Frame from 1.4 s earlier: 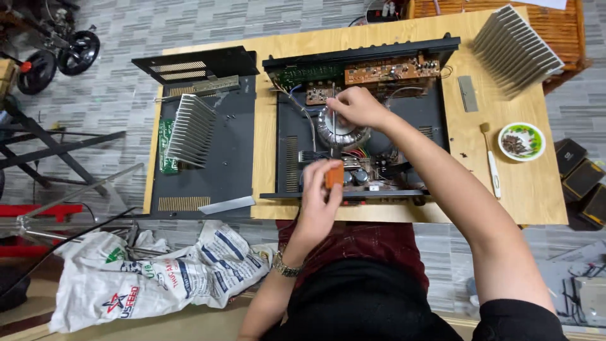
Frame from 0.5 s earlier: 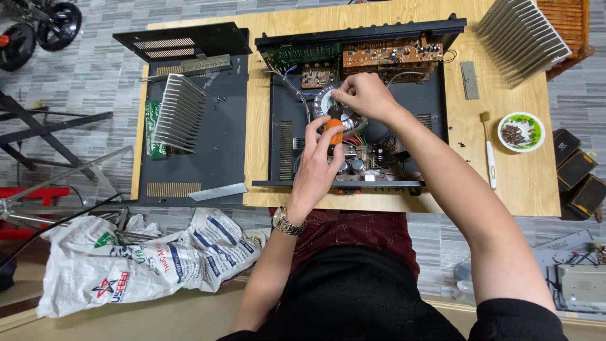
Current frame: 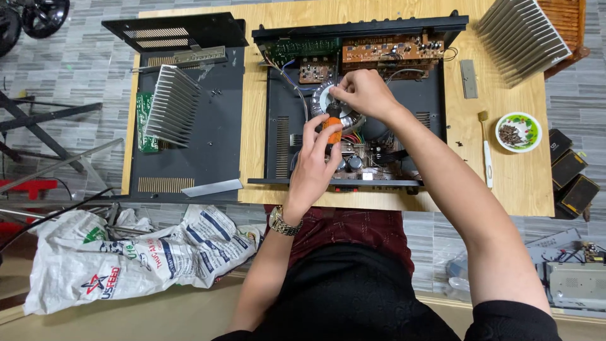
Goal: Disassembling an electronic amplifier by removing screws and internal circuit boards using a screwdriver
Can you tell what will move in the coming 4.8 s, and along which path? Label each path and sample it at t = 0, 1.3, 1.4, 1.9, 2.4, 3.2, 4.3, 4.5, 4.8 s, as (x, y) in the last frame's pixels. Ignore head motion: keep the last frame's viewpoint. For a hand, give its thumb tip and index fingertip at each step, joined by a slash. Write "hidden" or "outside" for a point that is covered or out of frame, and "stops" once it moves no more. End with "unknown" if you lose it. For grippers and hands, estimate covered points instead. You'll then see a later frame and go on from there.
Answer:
orange-handled screwdriver: (334, 111) (338, 111) (339, 111) (340, 112) (346, 118) (341, 109) (340, 106) (334, 106) (334, 107)
left hand: (338, 146)/(342, 129) (342, 145)/(341, 129) (342, 146)/(340, 128) (343, 160)/(366, 146) (354, 166)/(349, 134) (354, 156)/(350, 123) (349, 148)/(343, 116) (347, 142)/(330, 117) (351, 142)/(325, 127)

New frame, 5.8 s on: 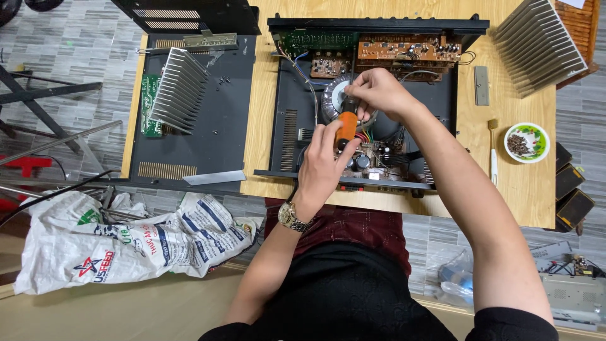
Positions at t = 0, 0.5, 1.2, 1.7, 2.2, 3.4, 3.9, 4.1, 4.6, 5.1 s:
left hand: (360, 143)/(344, 123) (359, 151)/(372, 135) (362, 152)/(356, 134) (362, 146)/(343, 139) (356, 151)/(356, 136) (361, 154)/(364, 141) (360, 152)/(362, 136) (363, 155)/(360, 129) (367, 162)/(376, 137) (362, 158)/(375, 131)
right hand: (346, 91)/(352, 97) (353, 91)/(356, 96) (351, 92)/(355, 95) (350, 90)/(354, 93) (349, 92)/(354, 91) (349, 91)/(355, 85) stops

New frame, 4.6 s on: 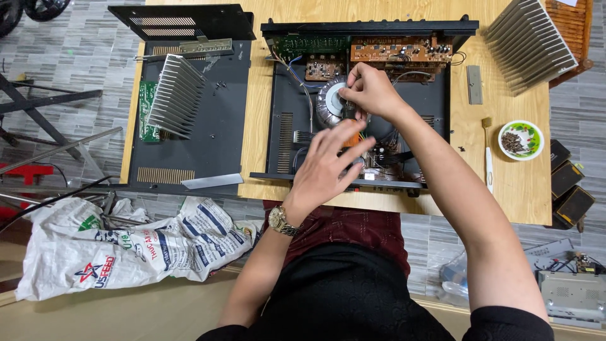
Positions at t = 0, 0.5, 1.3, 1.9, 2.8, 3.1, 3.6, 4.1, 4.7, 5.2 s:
orange-handled screwdriver: (349, 111) (349, 111) (348, 117) (346, 125) (264, 117) (291, 85) (309, 72) (308, 71) (283, 73) (299, 178)
left hand: (363, 162)/(370, 137) (357, 158)/(369, 131) (358, 151)/(342, 122) (355, 150)/(337, 122) (262, 140)/(257, 119) (286, 102)/(284, 80) (301, 84)/(301, 71) (301, 86)/(301, 69) (276, 94)/(279, 74) (279, 200)/(290, 172)
right hand: (343, 92)/(349, 87) (343, 93)/(349, 86) (344, 94)/(347, 87) (338, 98)/(338, 92) (392, 159)/(394, 157) (391, 156)/(394, 155) (393, 155)/(395, 155) (394, 155)/(395, 155) (395, 153)/(395, 153) (412, 145)/(394, 135)

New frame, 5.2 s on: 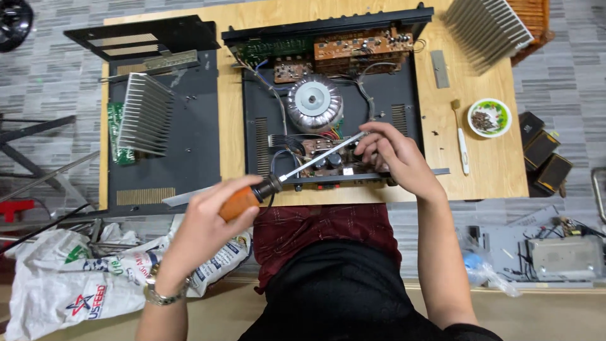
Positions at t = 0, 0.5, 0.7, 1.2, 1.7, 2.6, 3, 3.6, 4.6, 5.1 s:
orange-handled screwdriver: (271, 186) (293, 191) (296, 191) (295, 190) (269, 178) (238, 123) stops
left hand: (253, 210)/(261, 180) (277, 212)/(283, 190) (280, 214)/(285, 191) (281, 213)/(285, 191) (263, 202)/(260, 180) (246, 153)/(224, 135) (247, 152)/(227, 136) (248, 149)/(231, 137) (249, 149)/(236, 146) (242, 151)/(228, 140)
right hand: (379, 138)/(361, 131) (380, 144)/(381, 148) (382, 143)/(383, 148) (461, 81)/(459, 87) (445, 54)/(448, 58) (236, 81)/(235, 91) (236, 81)/(237, 92) (236, 82)/(237, 92) (235, 102)/(245, 111) (237, 101)/(245, 109)

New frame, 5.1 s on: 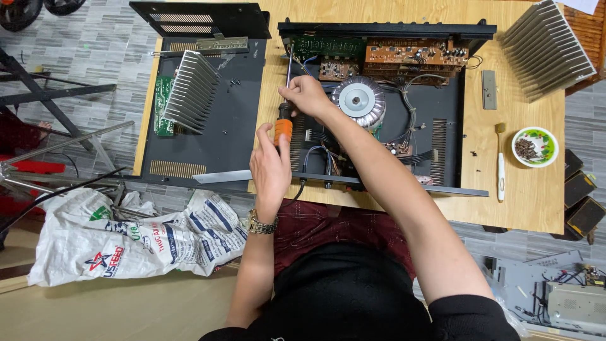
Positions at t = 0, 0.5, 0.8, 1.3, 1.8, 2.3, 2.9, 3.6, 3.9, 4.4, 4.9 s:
right hand: (281, 89)/(287, 98) (281, 87)/(286, 95) (281, 85)/(286, 94) (282, 84)/(287, 92) (283, 83)/(288, 90) (284, 82)/(289, 90) (283, 83)/(288, 88) (285, 82)/(289, 88) (285, 81)/(289, 87) (284, 82)/(291, 76) (284, 79)/(288, 66)

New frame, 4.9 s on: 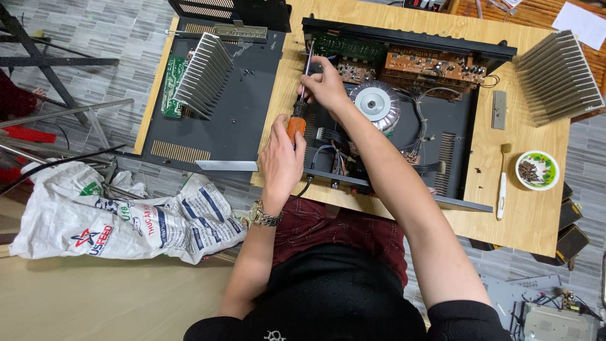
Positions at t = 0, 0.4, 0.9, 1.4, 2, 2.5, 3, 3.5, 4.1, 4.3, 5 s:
left hand: (297, 133)/(286, 119) (295, 132)/(286, 118) (309, 137)/(290, 127) (306, 138)/(285, 122) (302, 132)/(288, 127) (293, 128)/(288, 126) (290, 126)/(284, 115) (293, 128)/(287, 117) (293, 131)/(292, 120) (298, 134)/(296, 119) (311, 137)/(298, 123)
right hand: (301, 76)/(306, 63) (302, 75)/(306, 66) (303, 70)/(304, 76) (304, 73)/(307, 72) (305, 69)/(309, 68) (307, 67)/(323, 38) (309, 68)/(322, 39) (308, 68)/(319, 39) (306, 69)/(311, 41) (306, 67)/(308, 36) (301, 59)/(303, 20)

